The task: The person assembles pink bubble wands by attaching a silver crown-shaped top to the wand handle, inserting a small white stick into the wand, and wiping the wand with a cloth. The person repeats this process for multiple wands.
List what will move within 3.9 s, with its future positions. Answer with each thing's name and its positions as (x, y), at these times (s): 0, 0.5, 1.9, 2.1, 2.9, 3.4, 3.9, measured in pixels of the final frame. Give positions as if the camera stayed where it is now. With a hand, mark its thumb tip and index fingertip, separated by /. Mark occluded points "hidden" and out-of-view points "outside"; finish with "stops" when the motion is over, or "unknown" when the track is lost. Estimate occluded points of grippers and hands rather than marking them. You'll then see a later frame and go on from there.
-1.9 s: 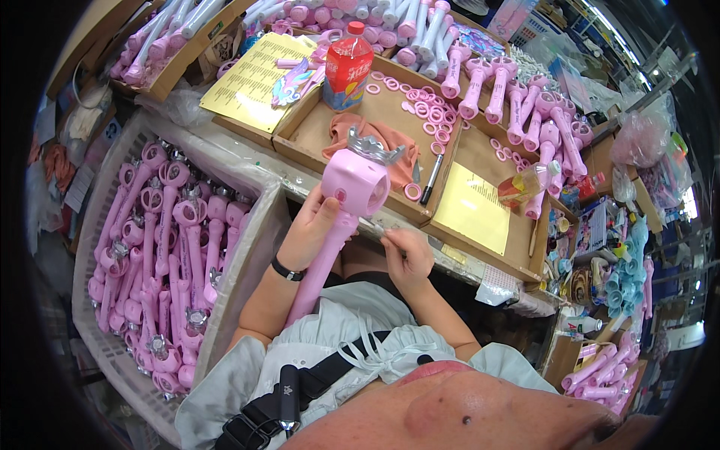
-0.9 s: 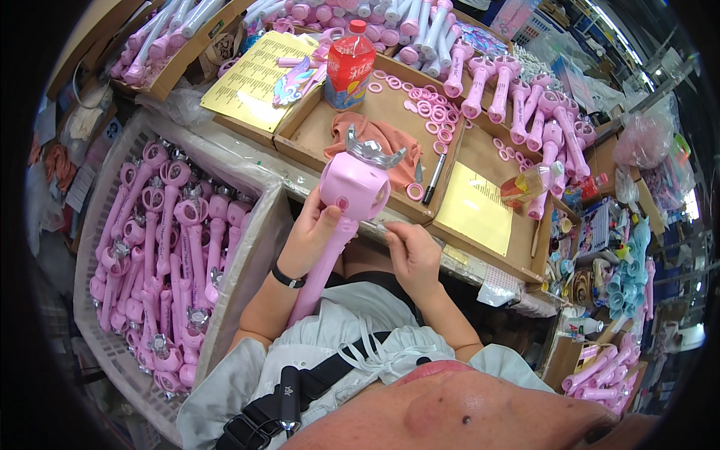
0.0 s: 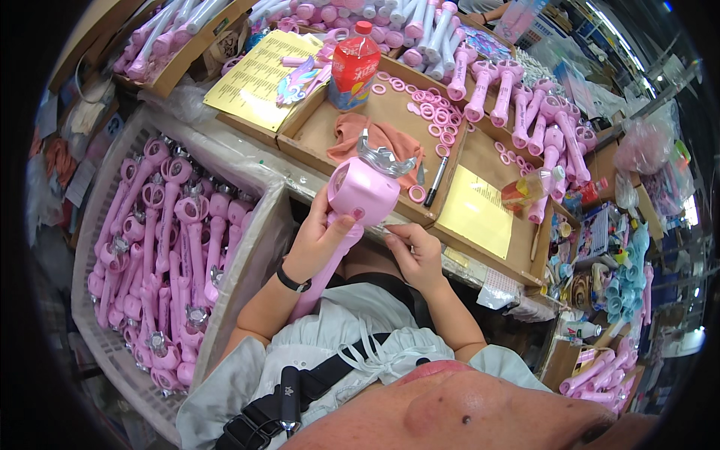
pink wand with silver crown: (348, 232) (351, 234) (351, 237) (352, 237) (338, 212) (349, 216) (351, 225)
thin metal blade: (381, 229) (380, 231) (382, 235) (382, 235) (381, 202) (382, 205) (386, 216)
left hand: (351, 217)/(344, 182) (354, 220)/(351, 186) (362, 228)/(350, 187) (360, 227)/(351, 187) (318, 158)/(363, 169) (346, 179)/(358, 181) (359, 205)/(351, 183)
right hand: (387, 238)/(390, 229) (385, 240)/(388, 234) (386, 243)/(388, 238) (386, 242)/(387, 237) (391, 216)/(397, 210) (390, 216)/(394, 210) (393, 225)/(394, 220)

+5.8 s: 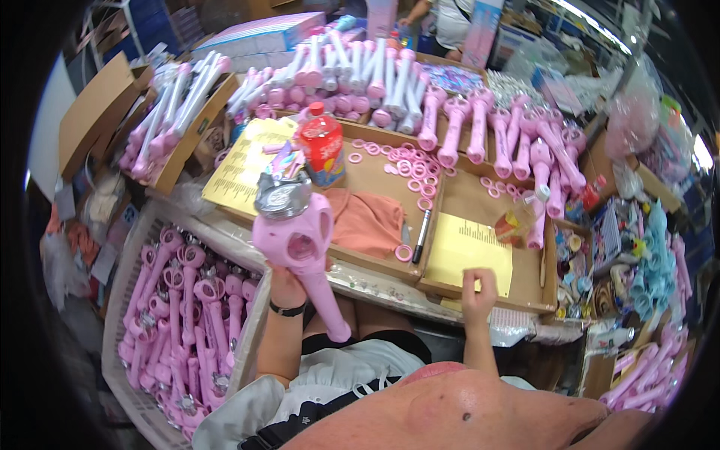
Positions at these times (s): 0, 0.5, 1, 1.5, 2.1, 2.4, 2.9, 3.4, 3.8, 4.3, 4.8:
pink wand with silver crown: (307, 265) (336, 253) (350, 263) (336, 265) (347, 264) (335, 264) (348, 268) (352, 266) (350, 259) (344, 261) (342, 260)
left hand: (265, 261)/(297, 229) (330, 261)/(340, 248) (350, 272)/(353, 257) (294, 252)/(334, 229) (347, 277)/(351, 253) (299, 236)/(323, 222) (328, 223)/(311, 204) (309, 229)/(311, 203) (316, 229)/(298, 212) (315, 229)/(295, 211) (311, 230)/(291, 211)
right hand: (466, 272)/(466, 276) (342, 333)/(352, 316) (347, 339)/(359, 321) (352, 349)/(362, 332) (354, 349)/(361, 330) (355, 355)/(358, 338) (380, 358)/(371, 350) (392, 356)/(375, 350) (363, 328)/(375, 311) (367, 330)/(383, 306) (369, 333)/(384, 307)

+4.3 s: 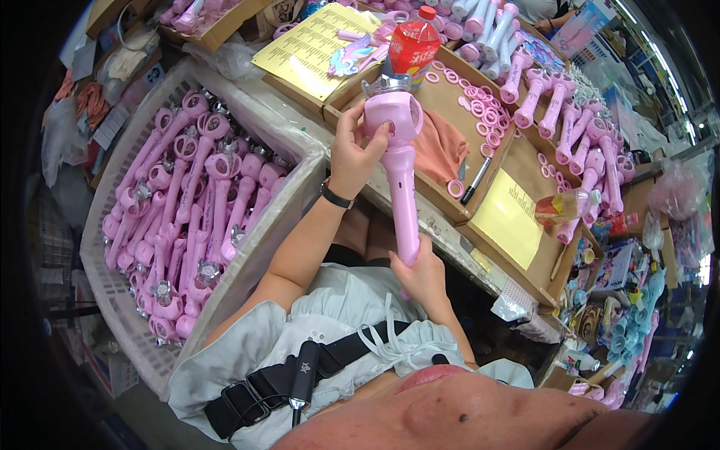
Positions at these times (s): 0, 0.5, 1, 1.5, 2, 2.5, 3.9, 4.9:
pink wand with silver crown: (399, 174) (401, 172) (373, 174) (293, 192) (290, 188) (295, 188) (312, 199) (370, 187)
orange cloth: (439, 146) (439, 146) (439, 146) (410, 135) (419, 125) (483, 94) (449, 118) (444, 159)
red-labeled plastic bottle: (413, 48) (413, 48) (413, 48) (413, 48) (413, 48) (413, 48) (480, 62) (394, 69)
left hand: (386, 129)/(367, 103) (384, 128)/(364, 102) (326, 136)/(376, 132) (238, 173)/(305, 150) (242, 177)/(314, 163) (252, 178)/(317, 158) (298, 199)/(331, 154) (370, 127)/(408, 157)
right hand: (392, 255)/(415, 235) (395, 258)/(417, 236) (374, 263)/(393, 237) (415, 103)/(415, 117) (456, 85)/(451, 88) (538, 7)/(529, 4) (498, 65)/(487, 63) (476, 143)/(475, 117)

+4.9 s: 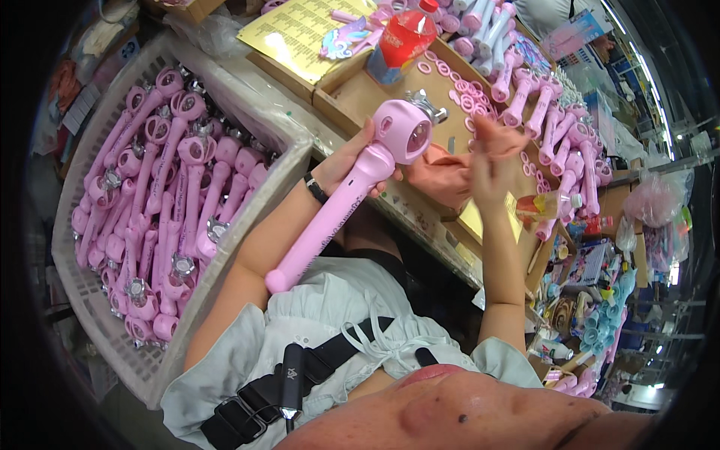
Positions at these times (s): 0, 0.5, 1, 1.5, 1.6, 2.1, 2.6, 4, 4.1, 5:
pink wand with silver crown: (362, 180) (369, 206) (366, 208) (371, 211) (372, 210) (373, 213) stops
orange cloth: (459, 164) (439, 176) (441, 168) (453, 168) (448, 165) (436, 179) (452, 175) (462, 192) (465, 187) (447, 213)
left hand: (366, 117)/(403, 151) (383, 151)/(406, 178) (382, 150)/(403, 188) (401, 200)/(399, 156) (401, 202)/(396, 151) (404, 193)/(395, 153) (404, 185)/(413, 189) (408, 194)/(404, 174) (414, 199)/(411, 173) (387, 227)/(391, 161)
right hand: (478, 144)/(481, 119) (416, 192)/(422, 185) (414, 193)/(422, 180) (423, 187)/(438, 172) (421, 188)/(433, 171) (419, 195)/(429, 176) (426, 193)/(435, 174) (423, 205)/(445, 179) (428, 203)/(449, 180) (412, 217)/(423, 210)

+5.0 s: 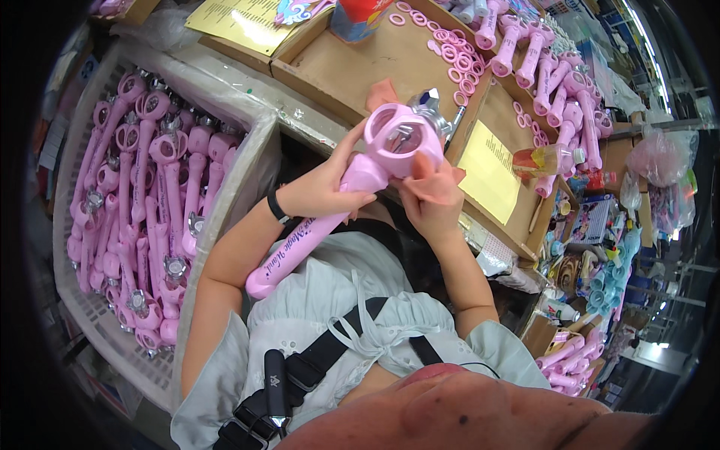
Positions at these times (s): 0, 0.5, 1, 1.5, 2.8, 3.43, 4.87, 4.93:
pink wand with silver crown: (356, 188) (352, 207) (349, 216) (351, 217) (347, 205) (344, 215) (323, 133) (323, 132)
orange cloth: (433, 180) (437, 175) (437, 181) (437, 177) (433, 165) (429, 168) (413, 100) (413, 100)
left hand: (367, 201)/(365, 126) (358, 220)/(343, 146) (345, 175)/(360, 156) (348, 188)/(374, 180) (376, 221)/(348, 140) (368, 203)/(357, 147) (337, 142)/(327, 109) (335, 141)/(329, 110)
right hand: (395, 185)/(406, 177) (395, 213)/(415, 171) (393, 220)/(416, 214) (391, 228)/(429, 214) (396, 209)/(412, 172) (387, 229)/(404, 178) (333, 232)/(343, 199) (333, 233)/(344, 200)

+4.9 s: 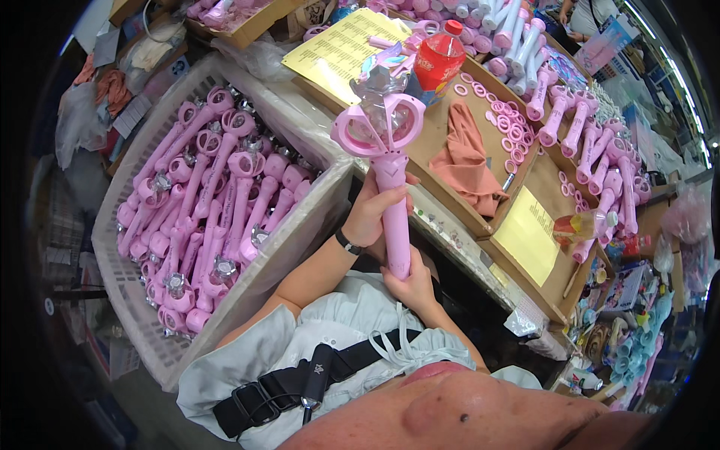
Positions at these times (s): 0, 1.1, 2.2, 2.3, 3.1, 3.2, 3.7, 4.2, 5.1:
pink wand with silver crown: (390, 180) (392, 189) (402, 190) (402, 191) (398, 193) (399, 193) (313, 188) (302, 206) (331, 205)
left hand: (401, 187)/(399, 162) (398, 203)/(403, 174) (420, 205)/(418, 176) (419, 207)/(418, 176) (412, 213)/(422, 196) (411, 213)/(422, 197) (241, 178)/(307, 130) (237, 204)/(280, 150) (283, 207)/(313, 159)
right hand: (383, 270)/(398, 244) (448, 213)/(442, 191) (378, 279)/(386, 255) (377, 279)/(386, 255) (376, 282)/(386, 256) (376, 283)/(385, 256) (455, 253)/(461, 234) (522, 210)/(534, 201) (530, 205)/(533, 198)

